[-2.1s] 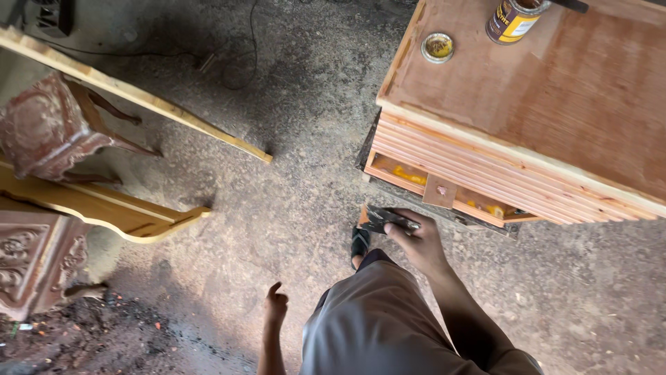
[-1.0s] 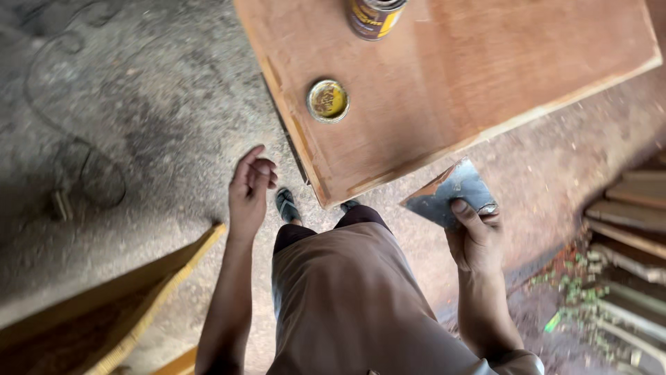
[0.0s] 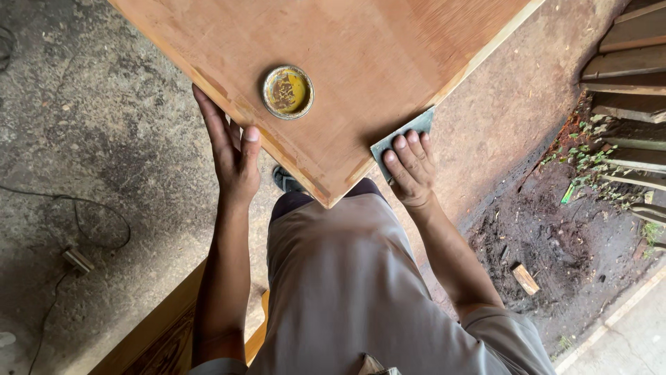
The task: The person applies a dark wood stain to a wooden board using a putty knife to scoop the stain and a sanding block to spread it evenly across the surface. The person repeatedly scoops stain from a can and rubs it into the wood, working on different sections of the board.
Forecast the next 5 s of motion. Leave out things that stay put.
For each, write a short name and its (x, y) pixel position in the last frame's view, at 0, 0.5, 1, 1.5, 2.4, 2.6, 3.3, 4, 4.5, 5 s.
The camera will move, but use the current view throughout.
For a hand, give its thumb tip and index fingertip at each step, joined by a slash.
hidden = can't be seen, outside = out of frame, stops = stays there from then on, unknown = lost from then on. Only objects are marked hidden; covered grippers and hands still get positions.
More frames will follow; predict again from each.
flat metal scraper plate: (401, 144) (412, 155) (443, 136) (425, 125) (416, 140) (401, 163) (400, 147) (382, 159) (404, 117) (373, 195)
right hand: (382, 149)/(377, 141) (396, 171)/(393, 162) (466, 153)/(454, 135) (448, 137)/(428, 124) (412, 154)/(399, 140) (397, 166)/(386, 158) (404, 156)/(390, 147) (368, 173)/(358, 166) (419, 126)/(404, 120) (376, 220)/(359, 207)

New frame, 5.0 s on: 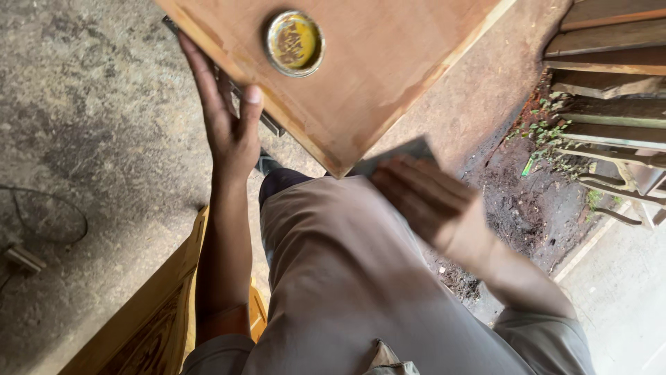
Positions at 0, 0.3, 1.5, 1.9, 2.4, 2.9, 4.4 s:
flat metal scraper plate: (398, 159) (473, 71) (504, 65) (401, 173) (434, 157) (385, 175) (265, 115)
left hand: (256, 90)/(184, 48) (256, 89)/(183, 46) (254, 86)/(179, 46) (254, 95)/(185, 44) (230, 125)/(179, 84) (238, 78)/outside (191, 90)/(197, 51)
right hand: (400, 187)/(384, 173) (462, 88)/(450, 86) (502, 83)/(509, 50) (410, 187)/(408, 173) (441, 160)/(444, 142) (387, 192)/(396, 175) (254, 126)/(264, 108)

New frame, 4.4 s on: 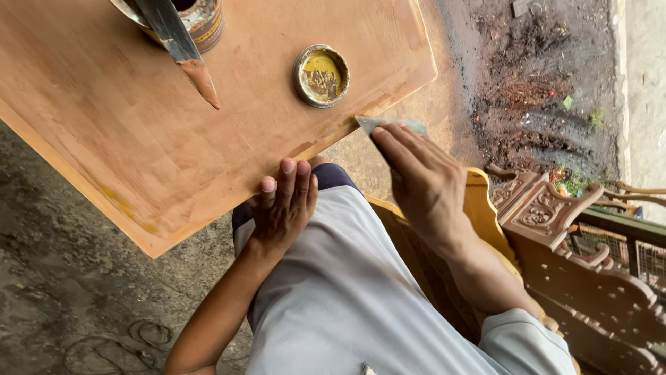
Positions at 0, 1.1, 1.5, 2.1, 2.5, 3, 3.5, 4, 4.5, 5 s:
flat metal scraper plate: (387, 129) (449, 112) (386, 151) (304, 201) (139, 259) (65, 216) outside outside outside (80, 120)
round yellow-stained can lid: (322, 76) (322, 76) (322, 76) (322, 76) (323, 37) outside stops
open can of wood stain: (177, 19) (177, 19) (177, 19) (177, 19) (177, 19) (177, 19) (180, 88) (162, 132) stops
narrow pointed metal knife: (175, 37) (175, 37) (175, 37) (175, 37) (175, 37) (175, 37) (165, 70) (181, 83) outside (204, 69)
left hand: (312, 177)/(304, 164) (346, 166)/(340, 154) (318, 187)/(307, 173) (304, 206)/(308, 205) (153, 272)/(149, 250) (70, 244)/(57, 222) outside outside outside outside/(14, 49)
right hand: (393, 141)/(383, 128) (452, 143)/(442, 115) (391, 200)/(378, 166) (347, 204)/(345, 173) (326, 71)/outside (264, 42)/outside (170, 148)/(146, 11) (223, 108)/(197, 60) (300, 44)/outside (224, 103)/(180, 78)

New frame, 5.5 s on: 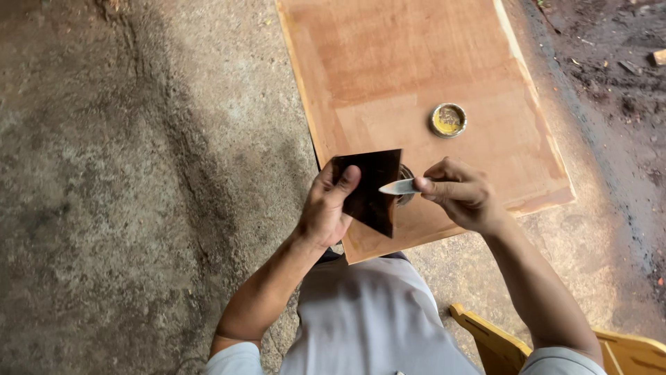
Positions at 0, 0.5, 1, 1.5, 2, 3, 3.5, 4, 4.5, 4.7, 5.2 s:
flat metal scraper plate: (369, 190) (365, 183) (382, 184) (384, 170) (365, 147) (377, 143) (368, 137) (374, 144) (376, 151) (379, 154) (381, 157)
narrow pointed metal knife: (411, 186) (407, 171) (417, 171) (446, 163) (463, 156) (432, 171) (424, 179) (454, 187) (426, 164) (436, 153) (433, 166)
left hand: (346, 168)/(359, 159) (348, 164)/(361, 156) (363, 158)/(376, 151) (365, 151)/(376, 145) (349, 132)/(355, 133) (366, 130)/(371, 127) (354, 127)/(361, 126) (362, 134)/(366, 132) (364, 137)/(369, 139) (365, 141)/(368, 142) (366, 143)/(370, 140)
right hand: (430, 193)/(423, 183) (423, 181)/(409, 177) (440, 186)/(436, 175) (464, 176)/(451, 164) (479, 164)/(481, 150) (460, 177)/(441, 172) (463, 189)/(435, 177) (491, 208)/(453, 191) (445, 173)/(441, 165) (448, 167)/(447, 163) (447, 178)/(445, 170)

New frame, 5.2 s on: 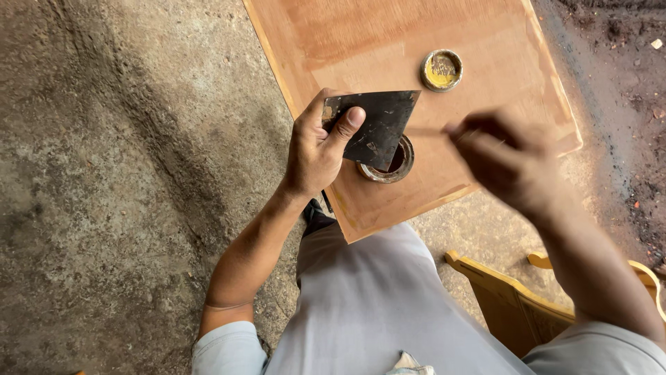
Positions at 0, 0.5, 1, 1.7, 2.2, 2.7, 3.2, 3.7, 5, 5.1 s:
flat metal scraper plate: (375, 126) (364, 125) (372, 181) (353, 185) (350, 186) (339, 176) (308, 183) (261, 262) (204, 320) (218, 300)
narrow pointed metal knife: (435, 130) (418, 168) (448, 164) (415, 169) (407, 181) (436, 150) (364, 197) (241, 303) (230, 314) (229, 314)
left hand: (356, 112)/(359, 106) (346, 110)/(350, 102) (356, 190)/(355, 189) (335, 191)/(330, 199) (331, 194)/(327, 200) (307, 176)/(310, 178) (292, 208)/(294, 189) (214, 287)/(239, 292) (233, 314)/(242, 320) (240, 328)/(251, 328)
right hand: (449, 140)/(448, 132) (444, 171)/(430, 164) (459, 182)/(464, 167) (432, 196)/(427, 179) (428, 197)/(421, 179) (449, 168)/(450, 153) (391, 213)/(391, 198) (290, 303)/(253, 292) (234, 332)/(206, 324) (239, 320)/(211, 314)

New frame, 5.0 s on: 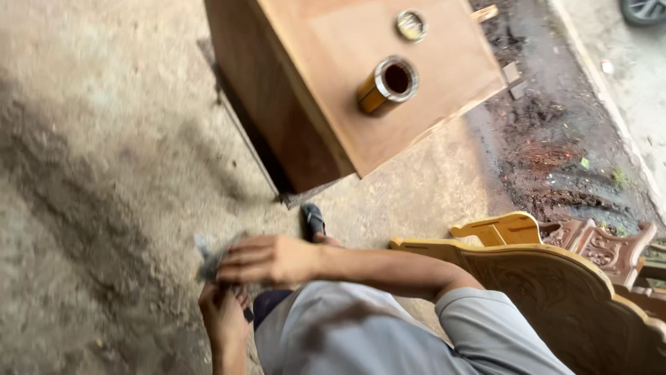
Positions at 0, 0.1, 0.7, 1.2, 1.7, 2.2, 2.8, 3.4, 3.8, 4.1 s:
flat metal scraper plate: (216, 260) (230, 239) (246, 224) (264, 215) (249, 186) (248, 212) (254, 209) (259, 219) (277, 190) (264, 217)
narrow pointed metal knife: (227, 267) (224, 270) (219, 306) (249, 203) (250, 214) (248, 234) (246, 211) (240, 208) (251, 223) (257, 222)
left hand: (226, 272)/(236, 279) (238, 284)/(251, 283) (210, 308)/(231, 289) (262, 214)/(269, 215) (257, 221)/(268, 227) (241, 228)/(255, 234) (253, 233)/(257, 221) (250, 223)/(254, 216) (263, 236)/(260, 231) (265, 234)/(263, 232)
right hand: (252, 272)/(222, 263) (255, 261)/(225, 254) (256, 228)/(247, 216) (275, 235)/(249, 216) (274, 199)/(249, 186) (278, 215)/(250, 200) (273, 219)/(244, 209) (277, 233)/(261, 216) (278, 195)/(270, 189) (280, 197)/(273, 190)

